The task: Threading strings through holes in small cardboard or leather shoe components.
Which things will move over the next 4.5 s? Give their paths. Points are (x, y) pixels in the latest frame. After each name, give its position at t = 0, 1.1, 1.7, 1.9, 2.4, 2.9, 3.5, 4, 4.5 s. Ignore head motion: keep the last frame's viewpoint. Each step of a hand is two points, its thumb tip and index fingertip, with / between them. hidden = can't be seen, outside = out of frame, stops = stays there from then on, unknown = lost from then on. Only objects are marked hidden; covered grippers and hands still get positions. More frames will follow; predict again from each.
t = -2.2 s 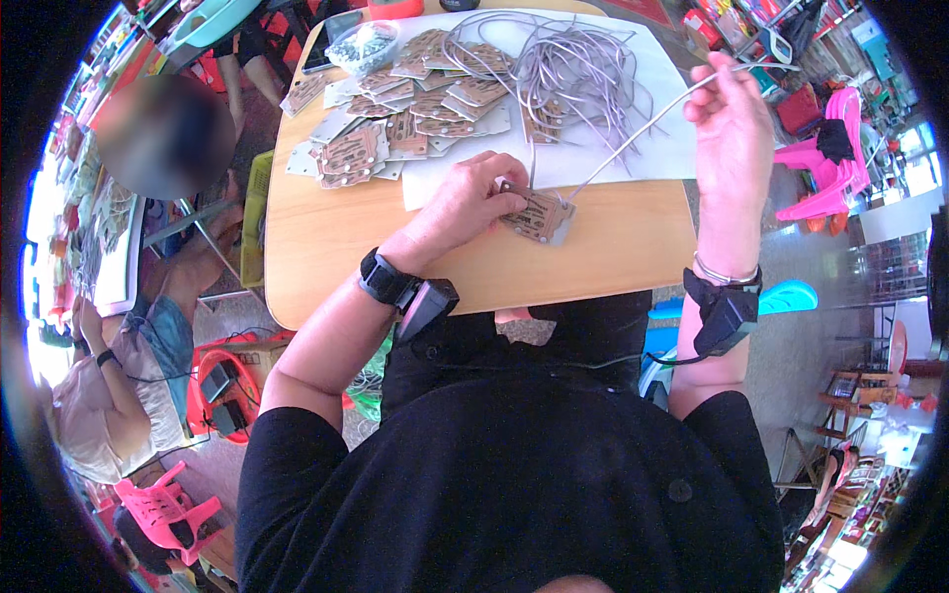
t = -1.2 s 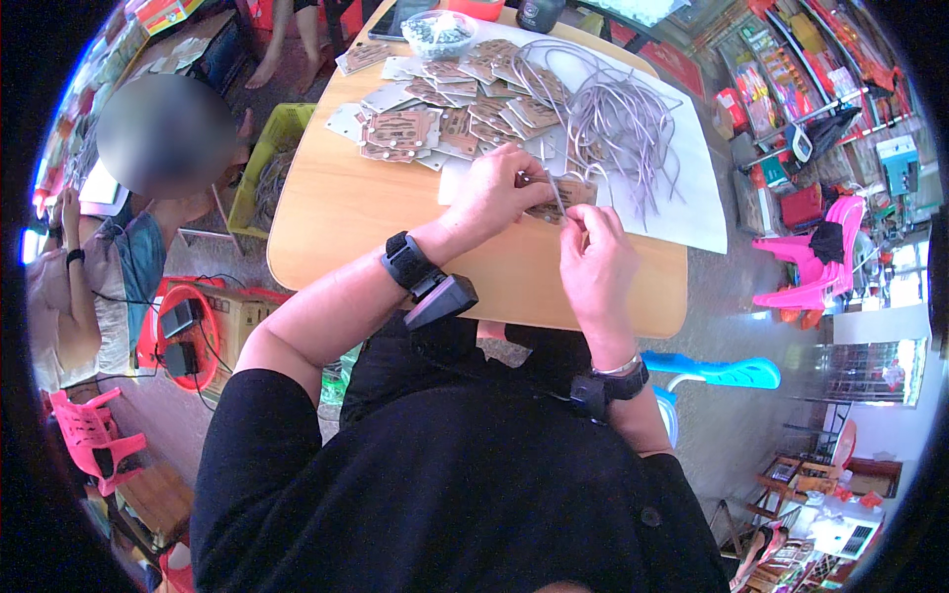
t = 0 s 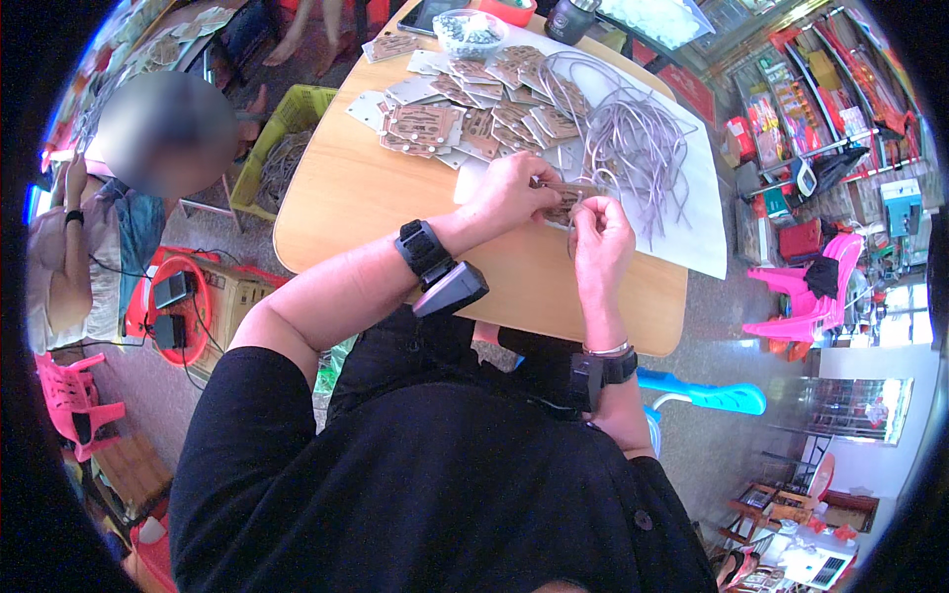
brown printed card with holes: (572, 202) (569, 213) (578, 218) (582, 219) (583, 219) (585, 221) (593, 233) (581, 241) (546, 244)
lavender string: (575, 222) (574, 221) (582, 245) (586, 248) (581, 249) (584, 251) (603, 214) (587, 224) (550, 205)
left hand: (556, 201)/(555, 189) (561, 206)/(563, 196) (570, 219)/(573, 211) (571, 220)/(573, 213) (576, 220)/(578, 210) (575, 222)/(577, 213) (575, 223)/(576, 215) (577, 218)/(579, 217) (555, 162)/(556, 183)
right hand: (580, 209)/(581, 210) (591, 199)/(591, 196) (587, 208)/(585, 203) (590, 211)/(587, 205) (590, 216)/(590, 204) (599, 212)/(599, 207) (683, 210)/(687, 197) (588, 252)/(595, 240) (559, 269)/(571, 275)

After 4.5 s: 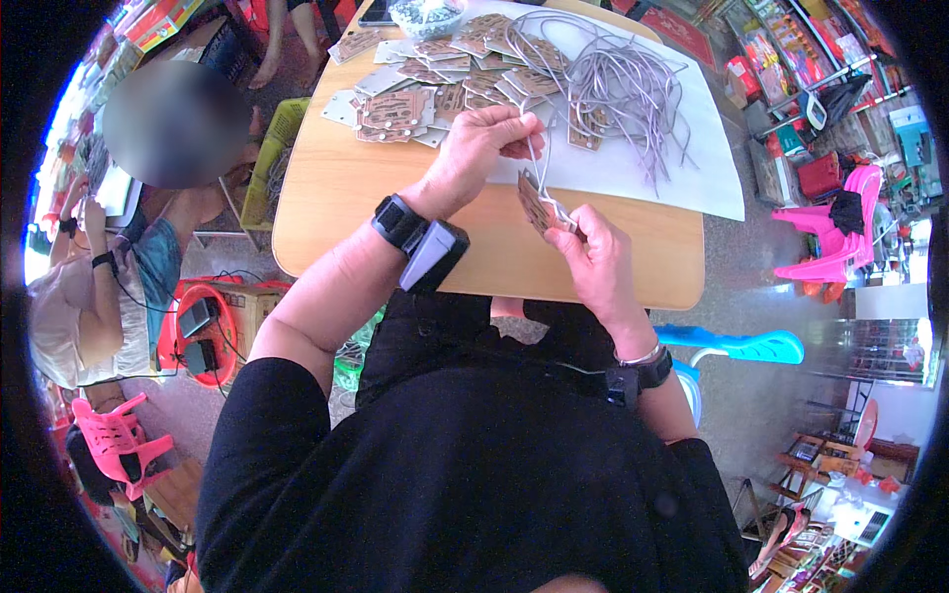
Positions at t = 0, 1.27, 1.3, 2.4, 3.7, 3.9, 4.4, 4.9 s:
brown printed card with holes: (540, 208) (489, 257) (489, 256) (526, 201) (571, 216) (576, 211) (573, 218) (566, 209)
lavender string: (537, 166) (563, 206) (566, 204) (611, 167) (620, 178) (621, 176) (620, 185) (592, 183)
left hand: (533, 121)/(541, 143) (555, 247)/(551, 244) (554, 250)/(549, 246) (542, 160)/(538, 169) (555, 180)/(576, 190) (555, 174)/(578, 189) (558, 180)/(576, 191) (552, 202)/(570, 208)
right hand: (557, 231)/(572, 235) (576, 183)/(549, 186) (580, 179)/(555, 180) (670, 172)/(656, 173) (614, 175)/(616, 173) (618, 172)/(619, 169) (613, 184)/(615, 180) (588, 181)/(593, 186)

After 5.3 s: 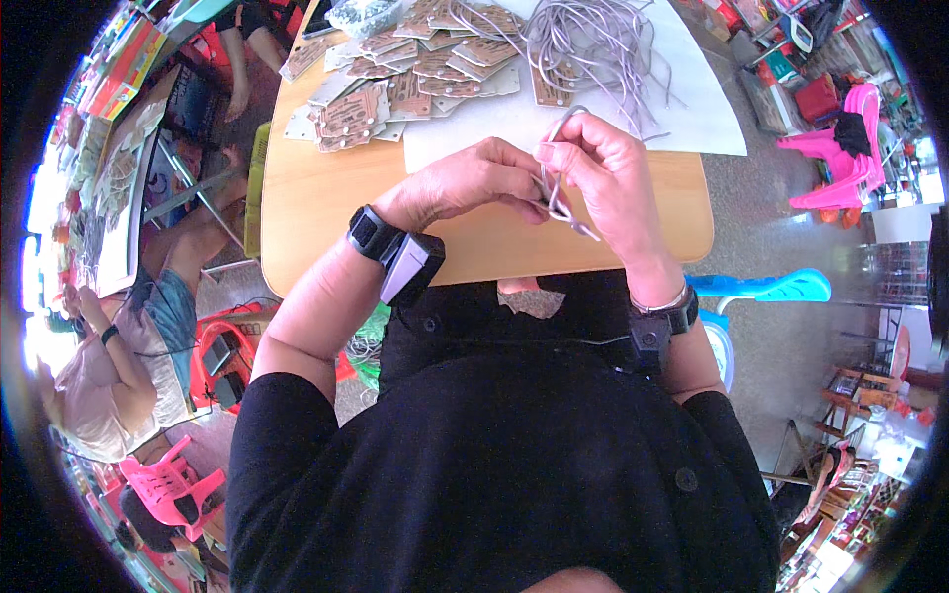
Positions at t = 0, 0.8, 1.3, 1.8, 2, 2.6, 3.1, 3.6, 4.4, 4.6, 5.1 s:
brown printed card with holes: (564, 216) (560, 193) (565, 196) (563, 194) (567, 191) (569, 202) (568, 211) (560, 218) (552, 254) (539, 262) (560, 241)
lavender string: (553, 170) (562, 159) (557, 158) (557, 154) (557, 149) (561, 162) (557, 173) (544, 172) (589, 165) (607, 152) (597, 138)
left hand: (542, 197)/(555, 201) (542, 181)/(553, 184) (538, 175)/(553, 178) (536, 171)/(547, 176) (537, 165)/(550, 171) (543, 183)/(552, 184) (544, 186)/(555, 190) (546, 188)/(544, 200) (535, 227)/(539, 234) (528, 237)/(536, 244) (540, 221)/(546, 227)
right hand: (548, 146)/(551, 155) (570, 182)/(570, 185) (586, 185)/(579, 185) (586, 187)/(586, 187) (594, 177)/(589, 180) (570, 186)/(575, 194) (577, 158)/(572, 170) (549, 157)/(541, 157) (637, 84)/(631, 87) (657, 84)/(647, 83) (644, 64)/(634, 63)

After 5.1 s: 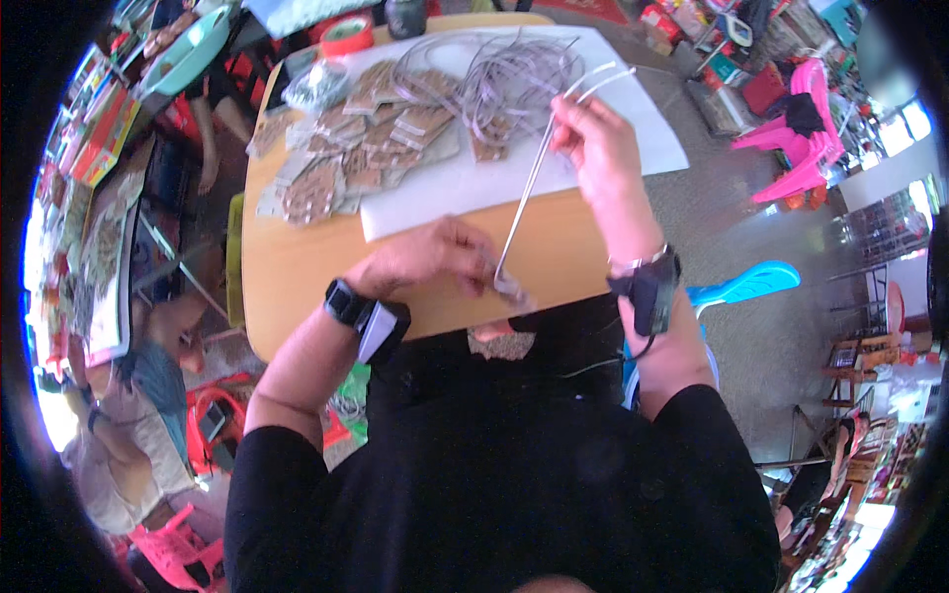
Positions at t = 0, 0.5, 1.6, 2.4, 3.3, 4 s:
brown printed card with holes: (509, 288) (492, 230) (513, 221) (495, 214) (482, 186) (491, 183)
lavender string: (529, 187) (493, 213) (509, 203) (506, 177) (477, 188) (472, 188)
left hand: (487, 272)/(495, 276) (477, 215)/(488, 222) (478, 206)/(491, 216) (469, 194)/(481, 207) (449, 168)/(471, 174) (460, 179)/(475, 186)
right hand: (563, 109)/(554, 109) (510, 220)/(513, 207) (519, 183)/(518, 183) (545, 150)/(537, 147) (477, 207)/(484, 212) (471, 201)/(477, 204)

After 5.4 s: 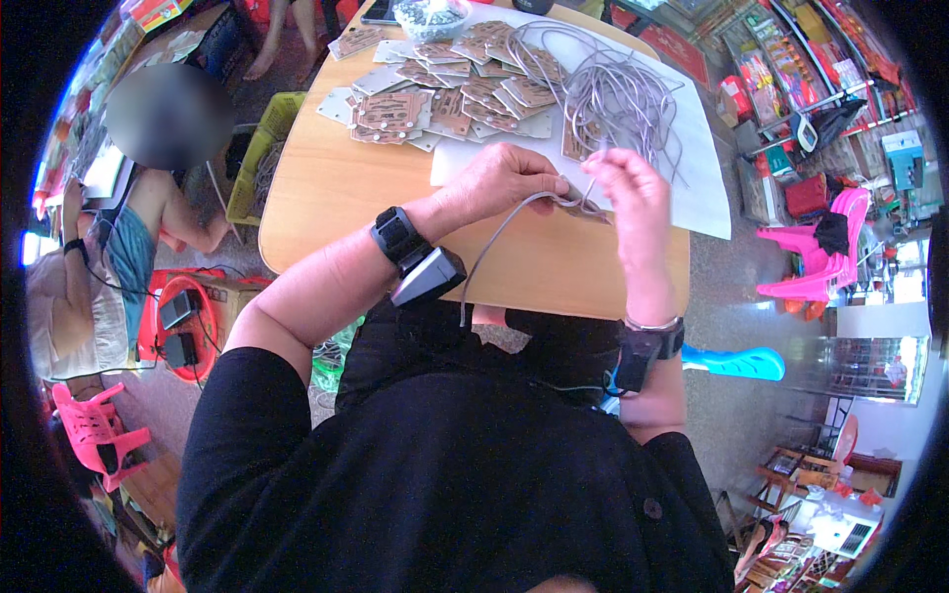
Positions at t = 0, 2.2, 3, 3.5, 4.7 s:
brown printed card with holes: (586, 208) (580, 226) stops
right hand: (606, 160)/(598, 162) (582, 197)/(574, 193) stops

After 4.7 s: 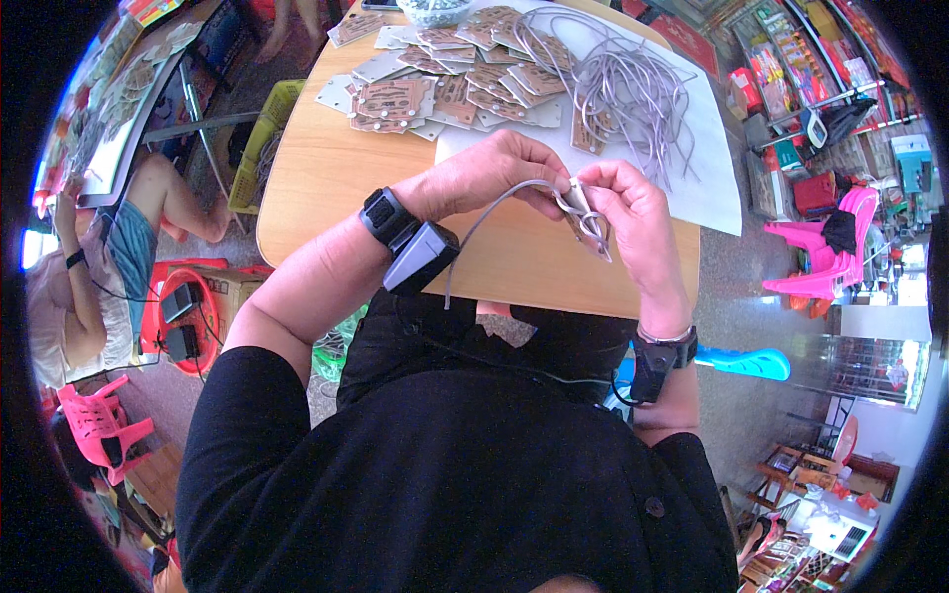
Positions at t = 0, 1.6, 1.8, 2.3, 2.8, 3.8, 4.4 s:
brown printed card with holes: (586, 218) (582, 198) (578, 197) (572, 184) (571, 188) (553, 173) (618, 206)
lavender string: (543, 187) (536, 171) (529, 168) (526, 170) (527, 175) (521, 155) (563, 163)
left hand: (564, 179)/(568, 189) (556, 162)/(560, 172) (553, 160)/(558, 170) (548, 157)/(551, 161) (546, 164)/(549, 166) (542, 145)/(543, 149) (568, 137)/(583, 153)
right hand: (591, 184)/(582, 184) (577, 163)/(570, 173) (571, 163)/(565, 166) (571, 156)/(564, 162) (568, 161)/(563, 167) (554, 229)/(548, 218) (616, 222)/(630, 214)

